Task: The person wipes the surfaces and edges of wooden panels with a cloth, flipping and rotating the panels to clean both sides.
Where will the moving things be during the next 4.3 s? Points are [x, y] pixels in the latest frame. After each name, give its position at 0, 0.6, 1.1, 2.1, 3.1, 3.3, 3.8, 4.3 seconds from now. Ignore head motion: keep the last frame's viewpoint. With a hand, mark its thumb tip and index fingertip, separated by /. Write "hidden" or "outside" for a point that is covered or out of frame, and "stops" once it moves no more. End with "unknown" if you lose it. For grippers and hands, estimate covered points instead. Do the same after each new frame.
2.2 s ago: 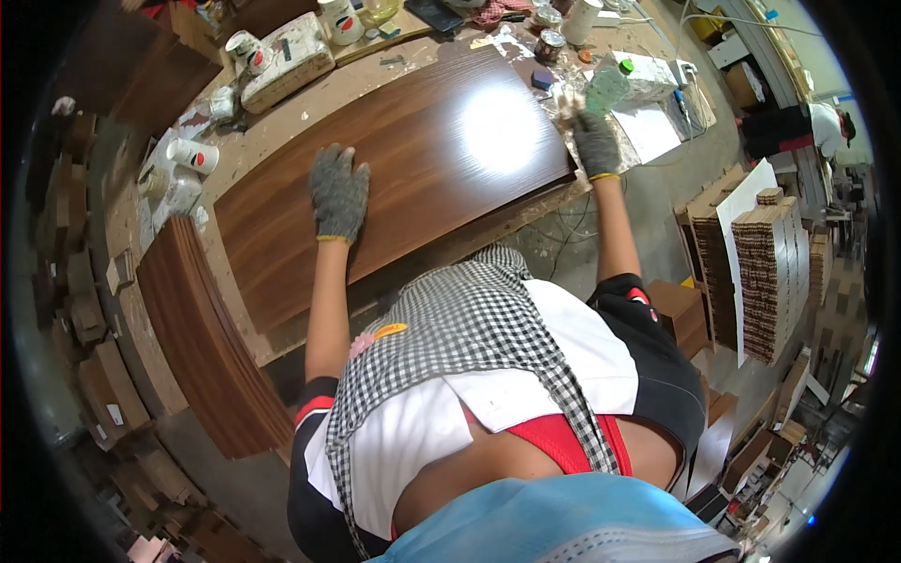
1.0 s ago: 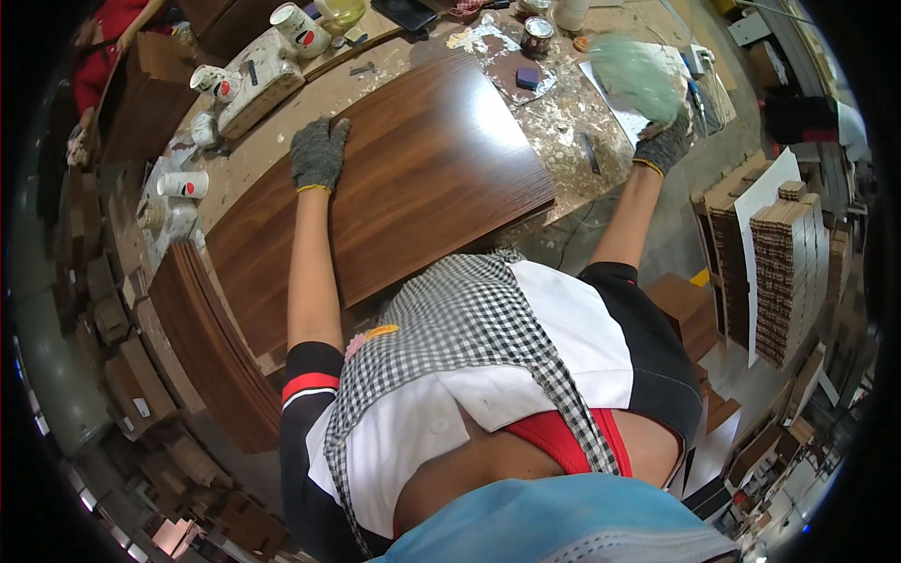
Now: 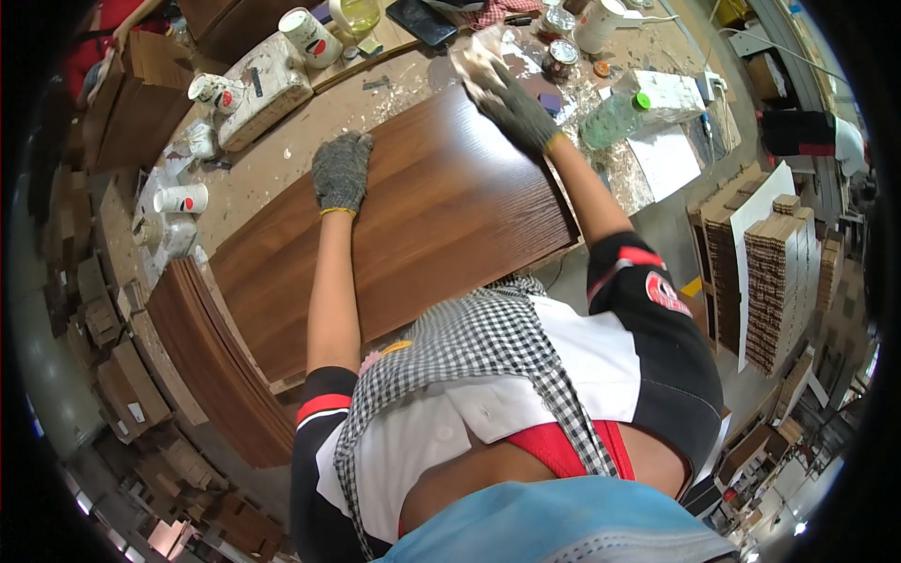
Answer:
brown wooden panel: [401, 225] [411, 217] [406, 211] [400, 211] [397, 199] [392, 196] [381, 209] [368, 213]
stained white cloth: [479, 59] [577, 177] [572, 184] stops
small blue sanding block: [550, 103] [550, 103] [543, 100] [496, 87] [566, 217] [581, 251] [497, 271] [400, 287]
left hand: [367, 139]/[358, 139] [363, 134]/[351, 135] [359, 135]/[345, 133] [351, 141]/[342, 137] [345, 132]/[335, 127] [346, 130]/[337, 123] [247, 247]/[232, 237] [235, 274]/[226, 263]
right hand: [488, 110]/[477, 89] [580, 203]/[576, 189] [541, 101]/[543, 85] [505, 92]/[494, 75] [578, 226]/[570, 204] [592, 256]/[589, 234] [495, 281]/[507, 260] [407, 294]/[407, 278]

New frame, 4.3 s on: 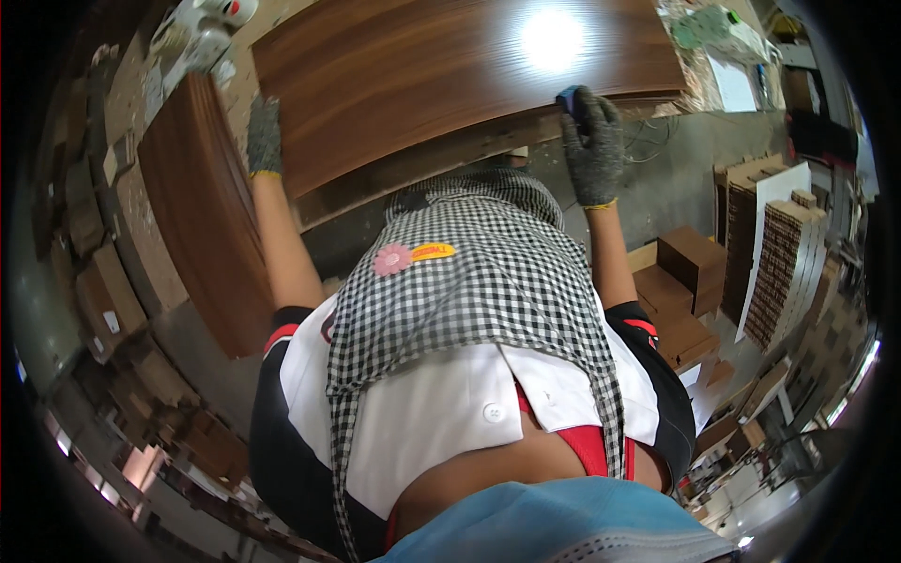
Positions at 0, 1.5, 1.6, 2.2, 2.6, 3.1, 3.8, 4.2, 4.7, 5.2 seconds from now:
brown wooden panel: [450, 77] [484, 45] [484, 45] [484, 45] [484, 45] [484, 45] [469, 46] [484, 48] [504, 45] [504, 45]
stained white cloth: [690, 77] hidden hidden hidden hidden hidden hidden [739, 79] outside outside
small blue sanding block: [569, 100] hidden hidden hidden hidden hidden outside stops
left hand: [273, 101]/[259, 96] [252, 212]/[245, 205] [252, 215]/[243, 207] [277, 207]/[269, 194] [296, 213]/[287, 201] [293, 274]/[283, 264] [247, 216]/[235, 210] [256, 136]/[228, 155] [249, 138]/[216, 158] [250, 142]/[219, 163]
right hand: [564, 119]/[578, 92] [214, 116]/[202, 115] [209, 106]/[199, 103] [267, 9]/[277, 4] outside outside [718, 66]/[713, 57] [757, 86]/[753, 77] outside outside

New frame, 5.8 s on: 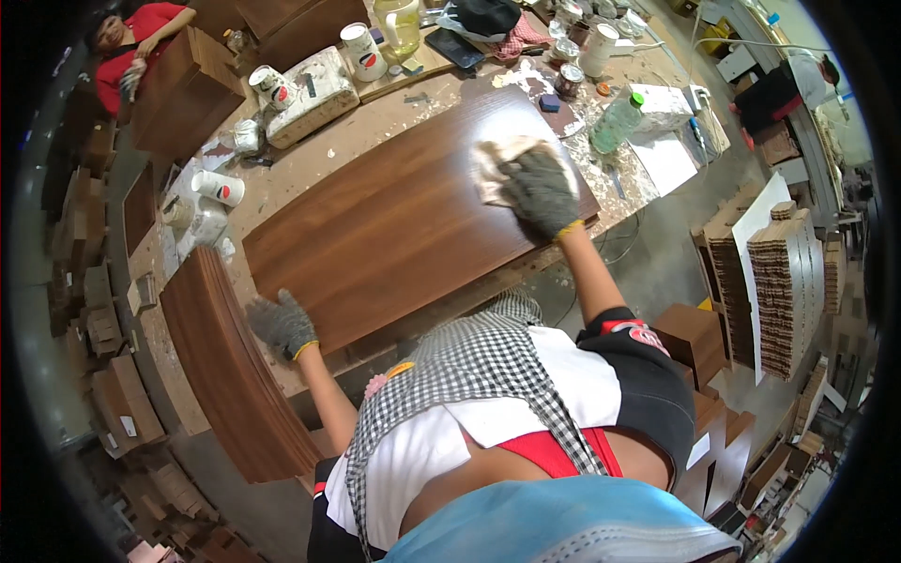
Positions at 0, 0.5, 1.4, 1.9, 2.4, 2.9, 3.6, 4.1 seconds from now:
brown wooden panel: [415, 218] [415, 218] [432, 210] [417, 209] [404, 230] [421, 231] [391, 230] [368, 233]
stained white cloth: [510, 166] [568, 162] [603, 233] [559, 178] [549, 197] [320, 320] [315, 301] [279, 236]
left hand: [280, 291]/[251, 298] [433, 138]/[403, 134] [406, 132]/[390, 119] [359, 166]/[337, 156] [274, 264]/[256, 265] [274, 266]/[271, 262] [317, 336]/[315, 324] [317, 339]/[311, 325]
right hand: [509, 187]/[501, 161] [562, 157]/[561, 152] [601, 231]/[602, 225] [551, 206]/[552, 196] [551, 229]/[548, 196] [326, 355]/[302, 344] [329, 333]/[303, 342] [281, 278]/[265, 268]

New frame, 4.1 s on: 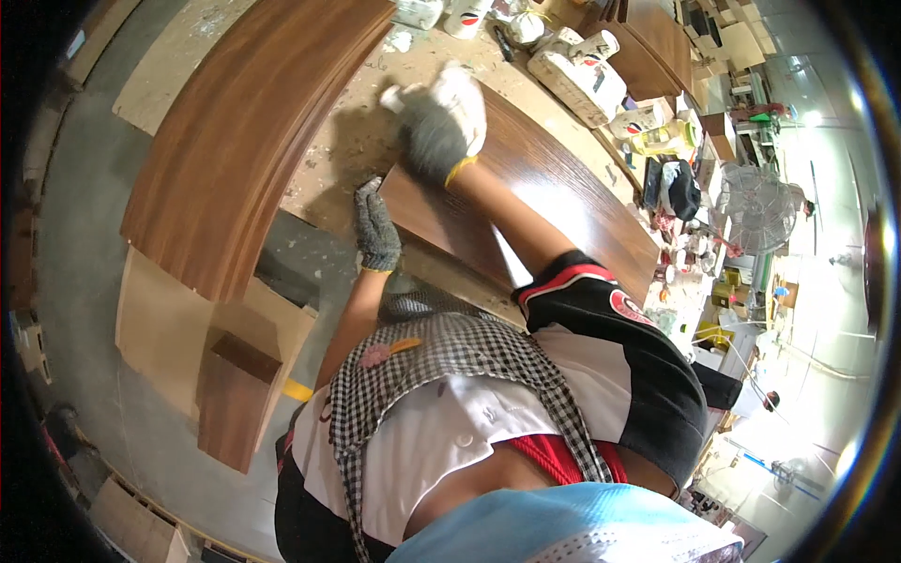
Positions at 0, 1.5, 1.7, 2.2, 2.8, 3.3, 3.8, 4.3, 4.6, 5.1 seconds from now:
brown wooden panel: [528, 204] [555, 219] [569, 228] [593, 270] [561, 254] [545, 245] [543, 236] [539, 221] [578, 212] [579, 243]
stained white cloth: [448, 106] [456, 84] [392, 88] [388, 110] [543, 187] [669, 278] [656, 342] [656, 321] [685, 329] [733, 343]
left hand: [374, 196]/[378, 180] [377, 202]/[371, 176] [372, 197]/[363, 178] [377, 121]/[371, 110] [418, 145]/[395, 133] [415, 152]/[381, 142] [410, 125]/[392, 132] [396, 79]/[378, 90] [412, 55]/[400, 50] [377, 108]/[377, 94]
right hand: [405, 125]/[402, 101] [380, 104]/[377, 95] [362, 139]/[349, 131] [489, 190]/[492, 159] [498, 207]/[505, 190] [650, 262]/[660, 262] [656, 321]/[656, 321] [655, 321]/[659, 319] [709, 341]/[701, 331] [734, 368]/[747, 366]

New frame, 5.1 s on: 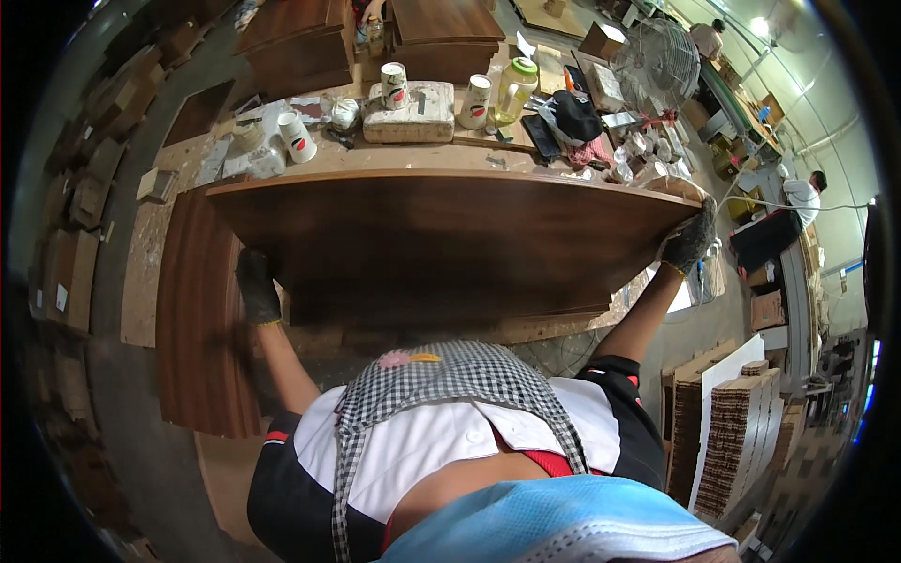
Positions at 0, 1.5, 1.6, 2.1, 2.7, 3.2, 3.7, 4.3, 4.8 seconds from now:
brown wooden panel: [450, 239] [437, 245] [445, 241] [458, 271] [453, 292] [453, 301] [453, 282] [418, 264] [420, 285]
stained white cloth: [673, 191] [658, 180] [718, 213] [701, 207] [605, 259] [613, 258] [691, 225] [659, 247] [607, 273]
left hand: [259, 257]/[257, 249] [219, 222]/[212, 213] [227, 222]/[209, 213] [207, 251]/[205, 236] [203, 278]/[219, 268] [216, 273]/[219, 271] [202, 268]/[223, 259] [219, 298]/[232, 305] [273, 342]/[262, 348]
right hand: [696, 212]/[709, 196] [577, 183]/[595, 167] [670, 205]/[676, 192] [722, 261]/[725, 256] [651, 277]/[651, 264] [643, 279]/[641, 269] [732, 249]/[727, 237] [674, 260]/[680, 255] [643, 270]/[639, 266]

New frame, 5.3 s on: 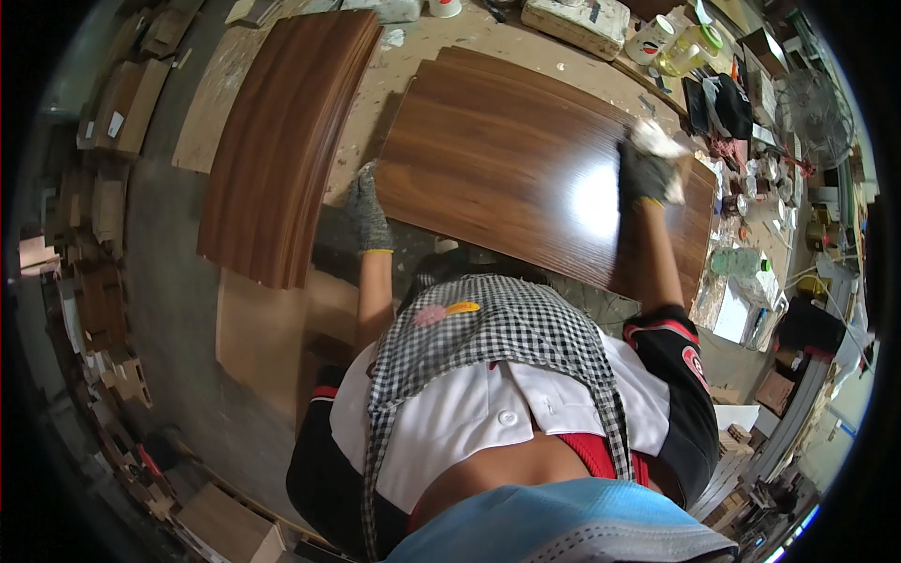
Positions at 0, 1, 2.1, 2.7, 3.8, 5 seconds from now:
brown wooden panel: [542, 176] [541, 187] [559, 219] [553, 203] stops
stained white cloth: [659, 148] [393, 176] [618, 197] [728, 210] [674, 215] [642, 187]
flat metal scraper blade: hidden hidden [710, 310] [710, 310] [710, 310] [726, 208]
left hand: [364, 170]/[373, 160] [297, 214]/[296, 198] [376, 160]/[362, 170] [372, 162]/[362, 161] [376, 153]/[353, 141] [642, 262]/[645, 240]
right hand: [620, 141]/[639, 125] [404, 207]/[409, 180] [627, 230]/[636, 226] [735, 195]/[729, 198] [699, 226]/[699, 211] [725, 222]/[725, 212]

